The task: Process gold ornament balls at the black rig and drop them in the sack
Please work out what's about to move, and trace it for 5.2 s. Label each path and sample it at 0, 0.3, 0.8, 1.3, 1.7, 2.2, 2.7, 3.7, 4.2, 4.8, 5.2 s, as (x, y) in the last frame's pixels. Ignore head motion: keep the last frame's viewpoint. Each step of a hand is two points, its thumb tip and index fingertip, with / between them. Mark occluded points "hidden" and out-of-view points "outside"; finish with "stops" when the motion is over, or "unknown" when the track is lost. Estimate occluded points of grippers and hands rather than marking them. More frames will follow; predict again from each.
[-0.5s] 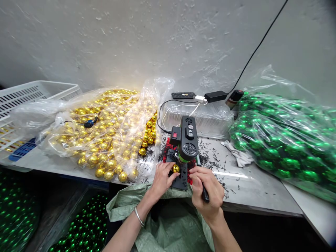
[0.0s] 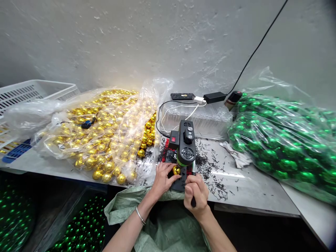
black-handled drill press lever: (194, 195) (191, 193) (206, 192) (201, 194) (201, 195) (202, 196) (197, 196) (203, 194) (201, 194) stops
gold ornament ball: (176, 170) (177, 170) (175, 193) hidden hidden hidden hidden hidden hidden hidden hidden
gold ornament ball: hidden hidden hidden hidden (147, 150) (174, 168) (177, 169) (172, 206) hidden hidden hidden
gold ornament ball: hidden hidden hidden hidden hidden hidden hidden hidden hidden (161, 164) (174, 169)
left hand: (179, 174)/(177, 165) (179, 173)/(177, 166) (180, 199)/(176, 179) (145, 149)/(142, 153) (150, 151)/(148, 146) (175, 171)/(174, 163) (179, 174)/(177, 166) (170, 182)/(167, 167) (150, 141)/(149, 136) (159, 159)/(162, 156) (175, 171)/(173, 163)
right hand: (189, 186)/(185, 191) (188, 186)/(183, 190) (198, 174)/(193, 185) (194, 178)/(190, 188) (194, 179)/(190, 188) (195, 180)/(189, 187) (192, 183)/(188, 190) (196, 176)/(191, 187) (194, 179)/(190, 190) stops

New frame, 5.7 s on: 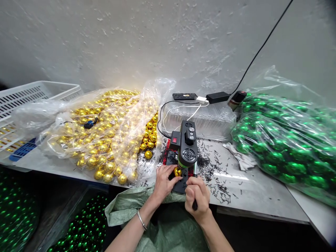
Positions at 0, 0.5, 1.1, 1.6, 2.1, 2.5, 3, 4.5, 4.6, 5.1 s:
black-handled drill press lever: (195, 197) (192, 197) (204, 197) (208, 196) (209, 197) (196, 199) (198, 199) (207, 197) (207, 197) (199, 200)
gold ornament ball: (178, 172) (178, 173) (161, 240) hidden hidden hidden hidden hidden hidden hidden
gold ornament ball: (149, 155) (149, 155) (147, 155) (164, 166) (176, 172) (177, 170) (177, 172) hidden hidden hidden
left hand: (180, 175)/(178, 167) (180, 174)/(178, 166) (150, 157)/(151, 149) (167, 165)/(165, 159) (178, 175)/(176, 167) (178, 174)/(177, 167) (178, 174)/(177, 167) (177, 173)/(176, 167) (177, 173)/(177, 166) (180, 175)/(179, 167)
right hand: (191, 188)/(186, 193) (190, 188)/(184, 193) (197, 179)/(191, 189) (199, 178)/(194, 190) (200, 178)/(195, 190) (193, 187)/(187, 194) (193, 186)/(188, 192) (198, 179)/(194, 189) (197, 180)/(193, 188) (193, 185)/(189, 192)

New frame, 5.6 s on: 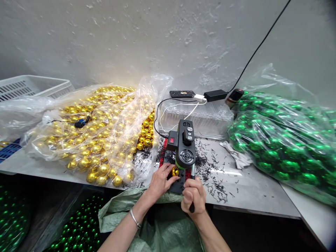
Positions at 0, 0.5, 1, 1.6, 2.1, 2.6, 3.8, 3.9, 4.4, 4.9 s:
black-handled drill press lever: (192, 200) (197, 201) (202, 198) (201, 199) (202, 200) (201, 201) (187, 199) (192, 202) (202, 199) (201, 201)
gold ornament ball: (175, 172) (175, 175) (172, 236) hidden hidden hidden hidden hidden hidden hidden
gold ornament ball: hidden hidden hidden hidden (159, 168) (174, 178) (174, 176) (175, 178) outside hidden
left hand: (177, 176)/(177, 167) (176, 174)/(176, 165) (154, 159)/(154, 152) (151, 149)/(149, 150) (158, 158)/(160, 156) (175, 175)/(175, 167) (176, 174)/(175, 166) (176, 173)/(175, 164) (154, 163)/(156, 155) (151, 143)/(153, 141)
right hand: (189, 193)/(182, 195) (192, 185)/(186, 193) (194, 180)/(190, 194) (192, 182)/(190, 195) (193, 182)/(190, 196) (193, 184)/(189, 194) (186, 190)/(181, 194) (188, 188)/(183, 195) (195, 181)/(189, 193) (194, 183)/(189, 195)

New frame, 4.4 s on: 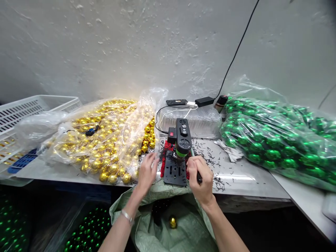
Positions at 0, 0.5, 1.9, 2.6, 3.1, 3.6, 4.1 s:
black-handled drill press lever: (198, 175) (198, 177) (192, 183) (200, 174) (199, 176) (201, 174) (198, 178)
gold ornament ball: hidden hidden (177, 167) (177, 184) hidden hidden hidden
gold ornament ball: hidden hidden hidden hidden (152, 148) (173, 165) (176, 167)
left hand: (158, 161)/(159, 154) (153, 145)/(155, 143) (179, 170)/(176, 164) (175, 181)/(169, 166) (156, 150)/(155, 147) (175, 167)/(173, 161) (177, 171)/(175, 164)
right hand: (191, 163)/(188, 173) (191, 165)/(188, 174) (188, 176)/(184, 180) (193, 161)/(189, 170) (192, 164)/(188, 174) (193, 162)/(189, 169) (192, 166)/(188, 173)

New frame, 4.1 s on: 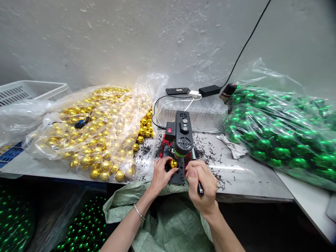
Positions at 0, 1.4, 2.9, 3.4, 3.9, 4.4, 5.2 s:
black-handled drill press lever: (199, 185) (204, 181) (199, 186) (199, 187) (191, 187) (193, 186) (198, 183)
gold ornament ball: (174, 164) (173, 183) hidden hidden hidden hidden hidden
left hand: (175, 167)/(173, 160) (177, 189)/(173, 175) (173, 165)/(170, 158) (175, 167)/(173, 160) (177, 168)/(174, 160) (175, 166)/(174, 159) (141, 149)/(146, 145)
right hand: (192, 170)/(187, 178) (195, 165)/(189, 175) (191, 170)/(186, 178) (191, 172)/(186, 179) (188, 178)/(182, 182) (187, 175)/(183, 181) (191, 169)/(187, 179)

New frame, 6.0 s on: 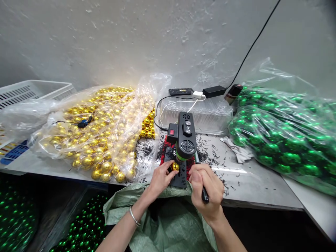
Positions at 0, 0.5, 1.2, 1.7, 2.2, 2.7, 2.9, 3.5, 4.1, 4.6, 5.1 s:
black-handled drill press lever: (204, 192) (193, 192) (205, 189) (199, 191) (198, 191) (198, 192) (198, 192) (198, 192) (193, 190) (189, 189) (204, 188)
gold ornament ball: (175, 167) (176, 166) (174, 177) (156, 207) hidden hidden hidden hidden hidden hidden hidden
gold ornament ball: hidden hidden hidden hidden hidden (167, 165) (168, 164) (175, 166) (176, 167) (176, 166) (176, 190)
left hand: (176, 169)/(175, 162) (176, 170)/(176, 162) (177, 182)/(175, 168) (152, 131)/(151, 130) unknown
right hand: (195, 174)/(189, 183) (189, 182)/(183, 185) (196, 172)/(192, 183) (192, 175)/(187, 184) (192, 176)/(187, 185) (192, 176)/(187, 185) (192, 177)/(186, 184) (191, 178)/(185, 185) (189, 181)/(183, 185) (187, 182)/(182, 186) (196, 171)/(190, 181)

